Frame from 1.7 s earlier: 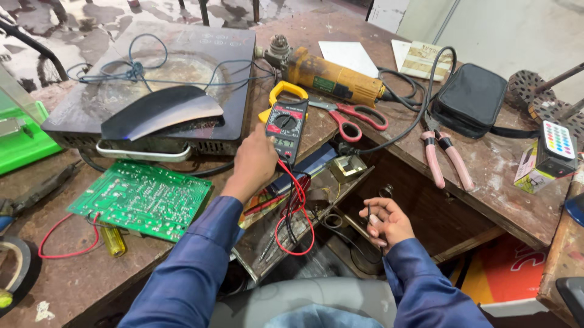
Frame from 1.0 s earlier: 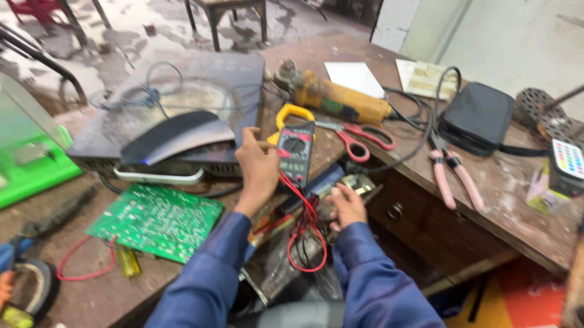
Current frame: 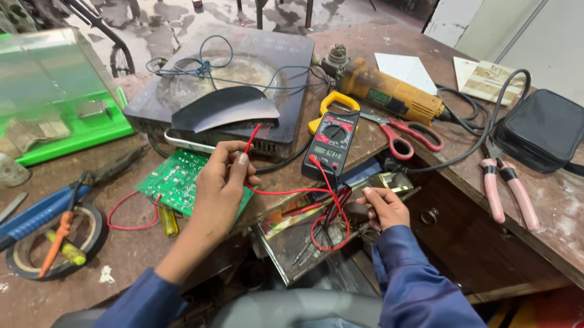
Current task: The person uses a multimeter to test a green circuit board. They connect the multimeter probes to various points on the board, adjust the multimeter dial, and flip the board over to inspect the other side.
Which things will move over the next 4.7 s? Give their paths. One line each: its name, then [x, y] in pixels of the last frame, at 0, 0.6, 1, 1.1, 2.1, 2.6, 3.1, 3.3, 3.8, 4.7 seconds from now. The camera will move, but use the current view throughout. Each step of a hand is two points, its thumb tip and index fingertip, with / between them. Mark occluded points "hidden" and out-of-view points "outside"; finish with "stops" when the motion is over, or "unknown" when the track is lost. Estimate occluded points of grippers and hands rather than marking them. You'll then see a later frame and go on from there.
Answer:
red multimeter probe with lead: [249, 146] [199, 228] [198, 224] [199, 221] [210, 216] [211, 222] [208, 224] [209, 224] [213, 223] [207, 220]
black multimeter probe with lead: [364, 204] [369, 223] [354, 224] [347, 218] [273, 211] [265, 213] [265, 214] [265, 214] [263, 216] [258, 217]
left hand: [243, 160]/[248, 153] [203, 245]/[201, 212] [197, 240]/[199, 209] [197, 239]/[201, 207] [202, 238]/[208, 210] [204, 238]/[209, 217] [212, 241]/[211, 218] [213, 242]/[212, 219] [209, 248]/[214, 220] [205, 245]/[212, 216]
right hand: [370, 192]/[368, 192] [374, 215]/[373, 217] [358, 223]/[353, 218] [356, 216]/[348, 208] [267, 213]/[260, 208] [255, 219]/[250, 215] [255, 220]/[253, 217] [256, 221]/[254, 218] [255, 224]/[253, 220] [248, 223]/[248, 219]

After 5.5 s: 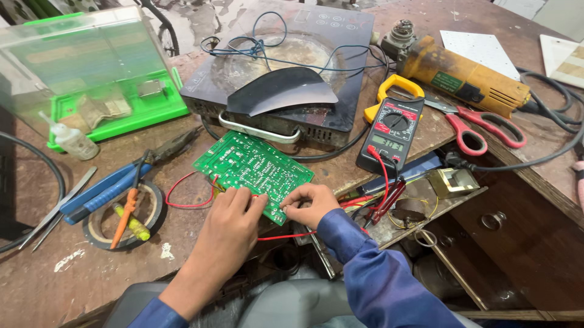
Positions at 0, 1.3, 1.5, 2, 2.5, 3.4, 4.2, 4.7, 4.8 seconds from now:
black multimeter probe with lead: [295, 204] [293, 205] [288, 206] [285, 209] [283, 211] [286, 210] stops
right hand: [286, 210]/[284, 206] [282, 211]/[282, 207] [280, 213]/[279, 208] [276, 214]/[274, 211] [275, 217]/[273, 213] [277, 216]/[276, 211] stops

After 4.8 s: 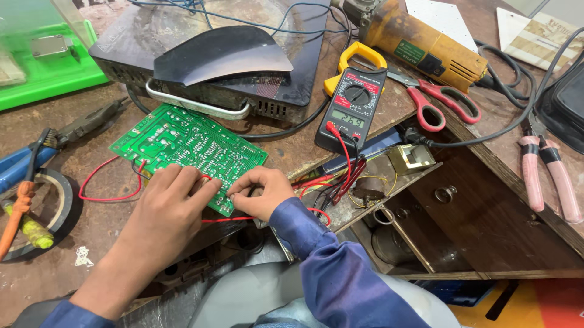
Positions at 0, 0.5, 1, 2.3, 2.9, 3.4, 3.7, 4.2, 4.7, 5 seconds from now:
red multimeter probe with lead: [206, 178] [192, 162] [211, 163] [213, 165] [213, 164] [205, 148] [206, 149] [216, 152] [220, 156] [220, 156]
black multimeter probe with lead: [245, 191] [244, 193] [249, 187] [248, 187] [248, 186] [286, 167] [276, 163] [271, 162] stops
left hand: [196, 210]/[215, 181] [189, 185]/[204, 164] [203, 190]/[220, 166] [206, 194]/[220, 171] [206, 193]/[220, 168] [201, 170]/[214, 151] [200, 172]/[215, 153] [208, 181]/[222, 154] [212, 186]/[227, 161] [212, 184]/[226, 162]
right hand: [233, 198]/[232, 193] [232, 198]/[230, 193] [233, 186]/[244, 179] [235, 180]/[245, 182] [235, 180]/[245, 182] [272, 158]/[282, 159] [262, 161]/[271, 158] [253, 164]/[267, 163] stops

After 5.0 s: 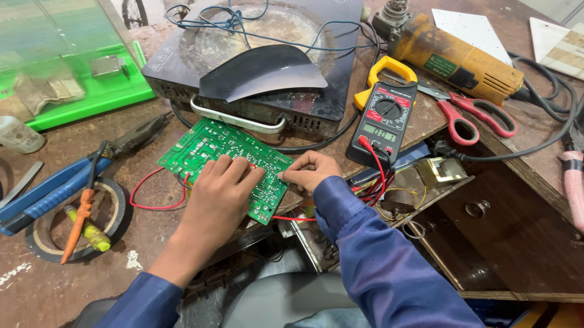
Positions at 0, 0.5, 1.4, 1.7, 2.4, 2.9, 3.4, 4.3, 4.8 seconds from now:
red multimeter probe with lead: [253, 167] [251, 165] [248, 167] [247, 168] [244, 169] [242, 165] [231, 158] [266, 152] [268, 151]
left hand: [245, 193]/[258, 173] [241, 192]/[257, 171] [240, 192]/[255, 173] [238, 193]/[253, 172] [235, 192]/[251, 172] [235, 189]/[250, 168] [224, 175]/[236, 156] [249, 168]/[257, 147] [254, 164]/[261, 145]
right hand: [281, 175]/[291, 172] [279, 174]/[290, 171] [275, 176]/[286, 172] [274, 177]/[286, 173] [271, 178]/[284, 176] [272, 178]/[284, 175] [272, 177]/[286, 175] [287, 158]/[298, 164] [289, 157]/[299, 163]

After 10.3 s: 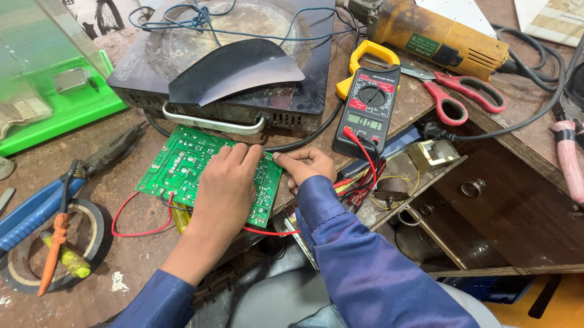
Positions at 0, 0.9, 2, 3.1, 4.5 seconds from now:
green circuit board: [209, 175] [210, 174] [214, 173] [212, 172] [226, 173]
red multimeter probe with lead: [263, 154] [267, 155] [267, 155] [267, 156] [191, 149]
left hand: [247, 177]/[256, 150] [250, 179]/[259, 152] [251, 176]/[258, 151] [248, 178]/[256, 152] [180, 166]/[163, 140]

